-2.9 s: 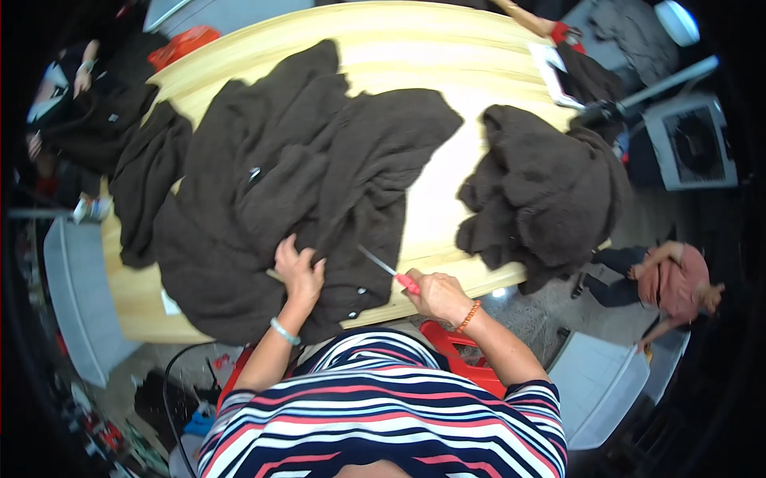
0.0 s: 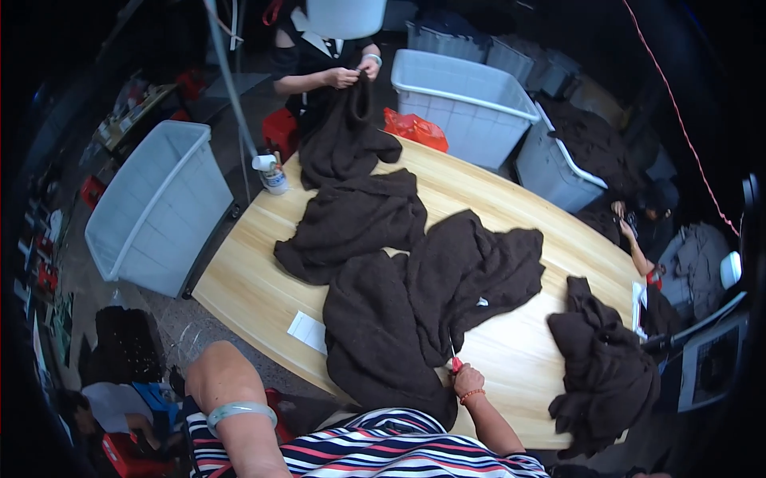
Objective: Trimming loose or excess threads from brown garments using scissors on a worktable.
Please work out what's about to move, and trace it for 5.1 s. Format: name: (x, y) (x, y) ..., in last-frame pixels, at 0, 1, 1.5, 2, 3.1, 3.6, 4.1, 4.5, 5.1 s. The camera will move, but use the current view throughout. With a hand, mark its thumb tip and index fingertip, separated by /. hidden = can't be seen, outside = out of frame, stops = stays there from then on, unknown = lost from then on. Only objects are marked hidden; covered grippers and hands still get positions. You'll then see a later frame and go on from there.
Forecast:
red-handled thread trimming tool: (456, 362) outside hidden outside hidden hidden hidden hidden (451, 333)

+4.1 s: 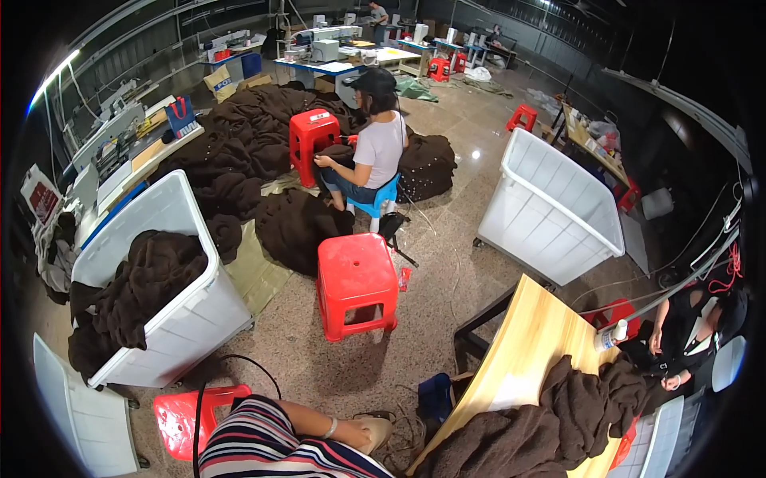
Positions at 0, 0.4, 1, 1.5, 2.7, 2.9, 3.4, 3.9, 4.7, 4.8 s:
left hand: (368, 446)/(378, 442) (361, 448)/(373, 439) (370, 436)/(378, 433) (384, 427)/(385, 424) outside outside outside (489, 465)/(503, 468) outside outside
right hand: outside outside (468, 477)/(477, 474) (483, 460)/(490, 462) outside outside outside outside outside outside

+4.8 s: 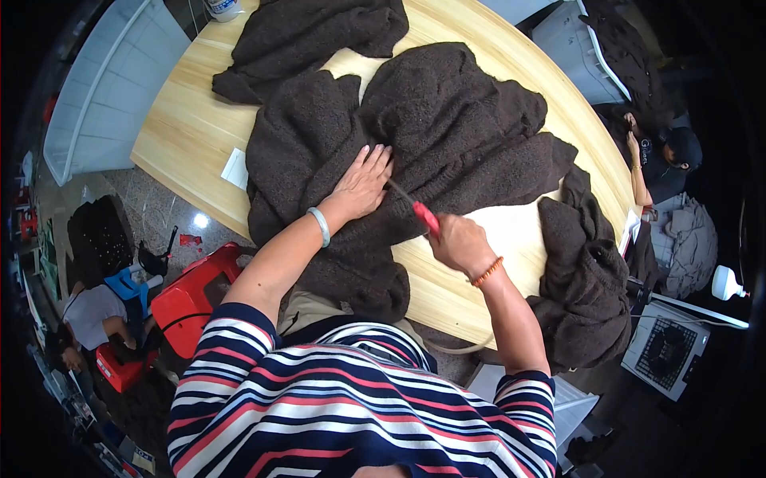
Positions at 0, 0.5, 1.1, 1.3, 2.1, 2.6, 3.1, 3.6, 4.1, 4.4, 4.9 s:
red-handled thread trimming tool: (416, 207) (418, 255) (414, 254) (409, 261) (406, 228) (401, 267) (497, 149) (515, 253) (477, 225) (492, 223) (497, 211)
brown knit buttoned cardigan: (419, 149) (419, 149) (407, 158) (409, 157) (422, 158) (412, 156) (425, 159) (452, 159) (458, 165) (462, 160) (463, 160)
left hand: (383, 191)/(392, 160) (355, 226)/(363, 192) (350, 206)/(353, 181) (341, 194)/(342, 181) (358, 151)/(351, 134) (344, 209)/(349, 194) (276, 191)/(281, 183) (455, 169)/(451, 147) (442, 167)/(441, 164) (462, 161)/(456, 143) (465, 152)/(465, 152)
right hand: (431, 234)/(441, 232) (434, 278)/(439, 269) (431, 279)/(436, 271) (427, 281)/(431, 273) (424, 252)/(430, 247) (427, 287)/(432, 280) (493, 177)/(497, 166) (501, 264)/(505, 262) (479, 247)/(483, 249) (488, 244)/(492, 244) (488, 234)/(492, 238)

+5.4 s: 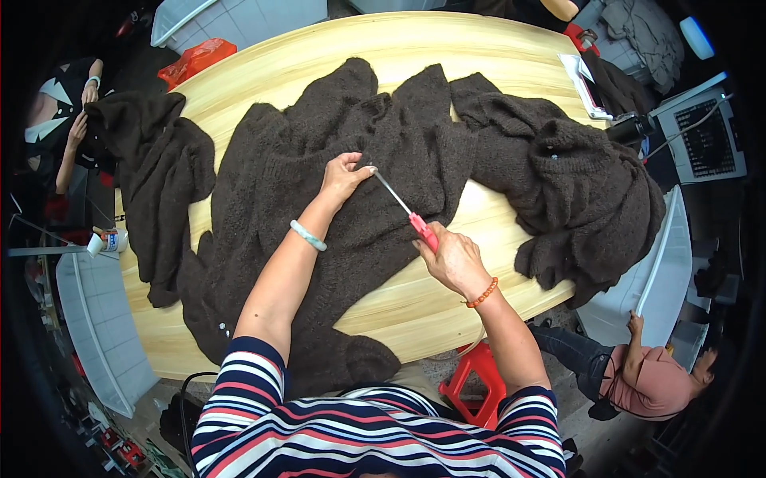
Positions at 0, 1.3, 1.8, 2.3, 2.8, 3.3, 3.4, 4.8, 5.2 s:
red-handled thread trimming tool: (414, 219) (387, 301) (412, 279) (410, 255) (426, 233) (423, 227) (433, 233) (418, 253) (412, 233)
brown knit buttoned cardigan: (341, 197) (337, 213) (332, 212) (332, 206) (329, 211) (324, 217) (326, 219) (338, 221) (339, 224)
left hand: (371, 165)/(364, 160) (347, 240)/(341, 234) (365, 228)/(350, 216) (362, 211)/(358, 209) (379, 181)/(372, 178) (365, 192)/(362, 194) (358, 206)/(354, 208) (367, 195)/(366, 191) (369, 190)/(367, 189)
right hand: (418, 244)/(429, 236) (407, 316)/(416, 306) (419, 304)/(428, 294) (420, 280)/(430, 274) (429, 257)/(442, 254) (427, 256)/(439, 250) (435, 260)/(446, 256) (422, 280)/(432, 272) (420, 257)/(431, 253)

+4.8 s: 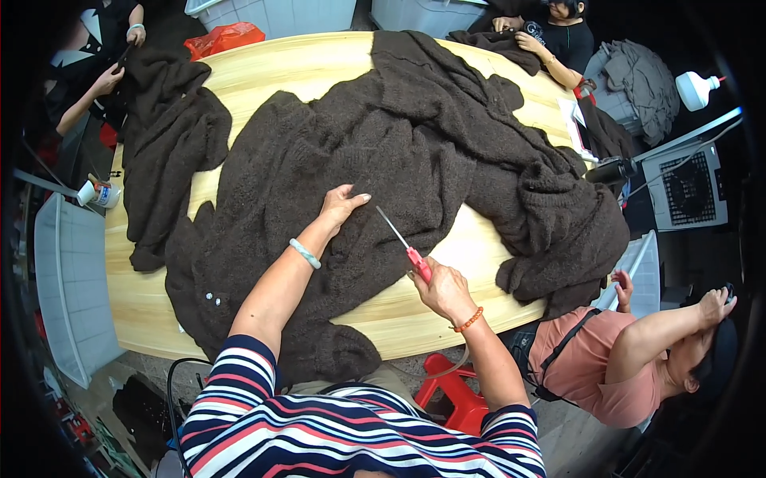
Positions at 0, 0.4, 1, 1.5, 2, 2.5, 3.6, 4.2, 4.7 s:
red-handled thread trimming tool: (410, 251) (408, 232) (417, 233) (390, 288) (399, 250) (396, 252) (417, 301) (391, 264) (331, 293)
brown knit buttoned cardigan: (335, 215) (332, 220) (333, 219) (332, 220) (331, 217) (331, 219) (313, 224) (293, 222) (294, 218)
left hand: (367, 195)/(365, 191) (368, 192)/(365, 191) (360, 203)/(358, 204) (356, 224)/(352, 225) (360, 211)/(356, 212) (355, 211)/(353, 212) (365, 270)/(358, 252) (254, 282)/(226, 263) (274, 294)/(266, 285)
right hand: (413, 276)/(422, 270) (413, 254)/(422, 253) (420, 260)/(429, 258) (404, 306)/(412, 299) (410, 273)/(420, 270) (407, 275)/(417, 269) (422, 322)/(429, 315) (402, 290)/(404, 279) (350, 313)/(354, 296)

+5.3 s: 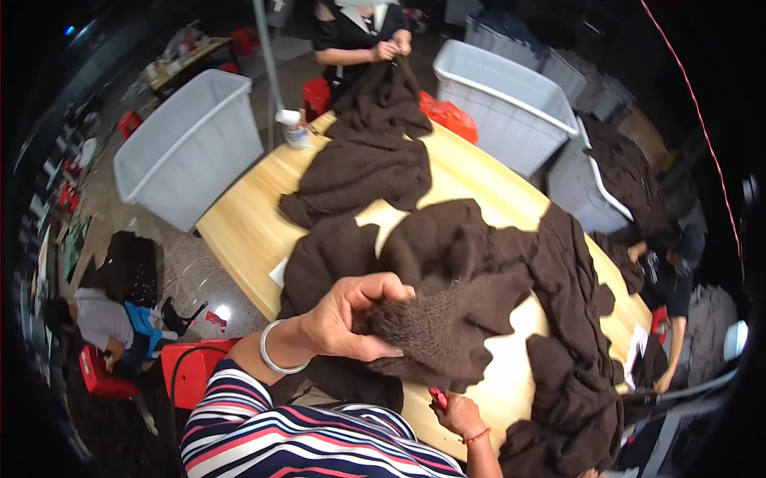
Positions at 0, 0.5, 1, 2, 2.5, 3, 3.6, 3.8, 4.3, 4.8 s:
red-handled thread trimming tool: (438, 397) (392, 343) (422, 344) (491, 358) (460, 318) (446, 304) (466, 363) (442, 380) (454, 370) (448, 375)
brown knit buttoned cardigan: (437, 317) (225, 242) (272, 164) (343, 175) stops
brown knit buttoned cardigan: (443, 237) (443, 237) (443, 237) (443, 237) (382, 298) (384, 297) (387, 284) (392, 286) stops
left hand: (384, 355)/(402, 308) (69, 173)/(79, 108) (313, 38)/(311, 31) (424, 280)/(452, 266) (287, 278)/(282, 260) (375, 291)/(362, 266) (417, 357)/(434, 338) (419, 360)/(436, 343) (439, 358)/(457, 339) (400, 348)/(405, 332)
right hand: (431, 405)/(442, 400) (405, 363)/(410, 353) (418, 359)/(427, 356) (479, 368)/(484, 367) (449, 335)/(461, 327) (435, 325)/(450, 312) (459, 378)/(468, 374) (440, 395)/(450, 396) (449, 385)/(459, 390) (446, 391)/(455, 390)

